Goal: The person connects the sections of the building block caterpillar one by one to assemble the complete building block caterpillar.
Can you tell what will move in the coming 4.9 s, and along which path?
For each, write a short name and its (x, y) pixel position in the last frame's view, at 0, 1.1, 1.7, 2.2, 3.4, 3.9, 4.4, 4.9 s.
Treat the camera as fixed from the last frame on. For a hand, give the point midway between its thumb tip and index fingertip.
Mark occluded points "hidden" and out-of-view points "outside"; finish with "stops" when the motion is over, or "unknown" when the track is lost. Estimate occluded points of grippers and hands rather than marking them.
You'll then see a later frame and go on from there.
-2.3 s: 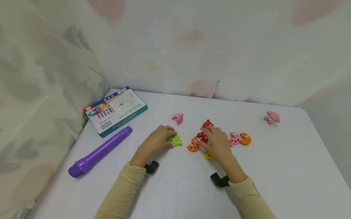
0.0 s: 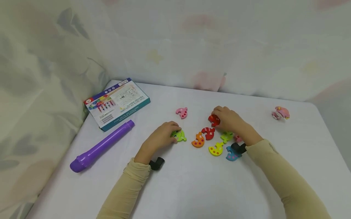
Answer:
red number 2 caterpillar block: (214, 120) (189, 139) stops
orange spotted caterpillar block: (199, 141) hidden hidden hidden (203, 143) (199, 137) (198, 133) (196, 135)
right hand: (209, 122) (184, 141) (184, 140) (183, 140) (198, 145) (193, 139) (193, 135) (192, 135)

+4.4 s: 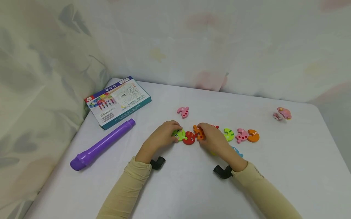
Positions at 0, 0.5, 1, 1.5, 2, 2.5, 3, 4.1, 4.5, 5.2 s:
pink spotted number 4 caterpillar block: (184, 112) (184, 112) (184, 112) (184, 113) (184, 115) (191, 125) stops
right hand: (194, 135) (193, 135) (192, 137) (183, 115) (180, 115) (186, 126) (187, 127) (199, 121) (214, 125) (222, 137)

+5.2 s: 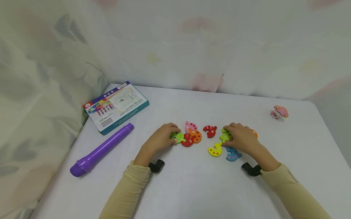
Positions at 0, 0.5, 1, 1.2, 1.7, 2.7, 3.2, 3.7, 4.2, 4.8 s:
green striped caterpillar block: (225, 136) (207, 118) (185, 121) stops
blue caterpillar block: (233, 155) (233, 155) (233, 155) (233, 155) (233, 155) (233, 155) (233, 155) (233, 155) (232, 152) (208, 118)
right hand: (220, 137) (201, 120) (182, 122) (182, 123) (185, 119) (184, 120) (185, 118) (211, 126) (225, 156) (204, 121)

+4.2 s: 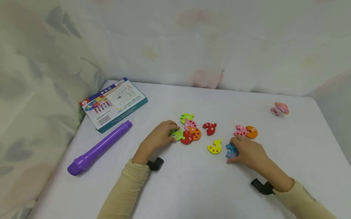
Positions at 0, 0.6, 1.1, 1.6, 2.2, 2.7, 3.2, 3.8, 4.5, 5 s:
blue caterpillar block: (232, 151) (208, 116) (193, 114) stops
yellow spotted caterpillar block: (215, 148) (215, 148) (215, 148) (215, 148) (215, 148) (214, 148) (208, 114) (201, 112) stops
right hand: (225, 154) (203, 119) (189, 117) (189, 117) (208, 135) (209, 149) (202, 117) (196, 113) (196, 114) (203, 131)

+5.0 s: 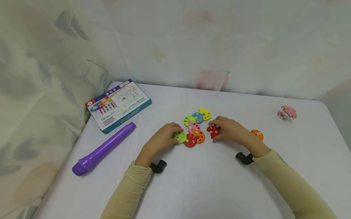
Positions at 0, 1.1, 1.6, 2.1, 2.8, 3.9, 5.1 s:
red striped number 8 caterpillar block: (214, 131) (214, 132) (210, 116) (198, 106) (197, 105) (198, 106) (201, 106)
right hand: (207, 133) (206, 133) (204, 119) (193, 107) (192, 107) (194, 106) (196, 105)

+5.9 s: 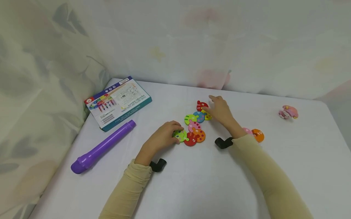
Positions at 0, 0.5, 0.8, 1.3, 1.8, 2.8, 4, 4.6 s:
pink spotted number 9 caterpillar block: (248, 131) (245, 134) (233, 135) (222, 128) (201, 96) (199, 101) stops
orange number 10 caterpillar tail block: (258, 136) (258, 136) (258, 136) (258, 136) hidden hidden (221, 104) (209, 97)
right hand: (204, 104) (241, 135) (229, 134) (225, 128) (203, 97) (209, 98) (214, 105) (203, 99)

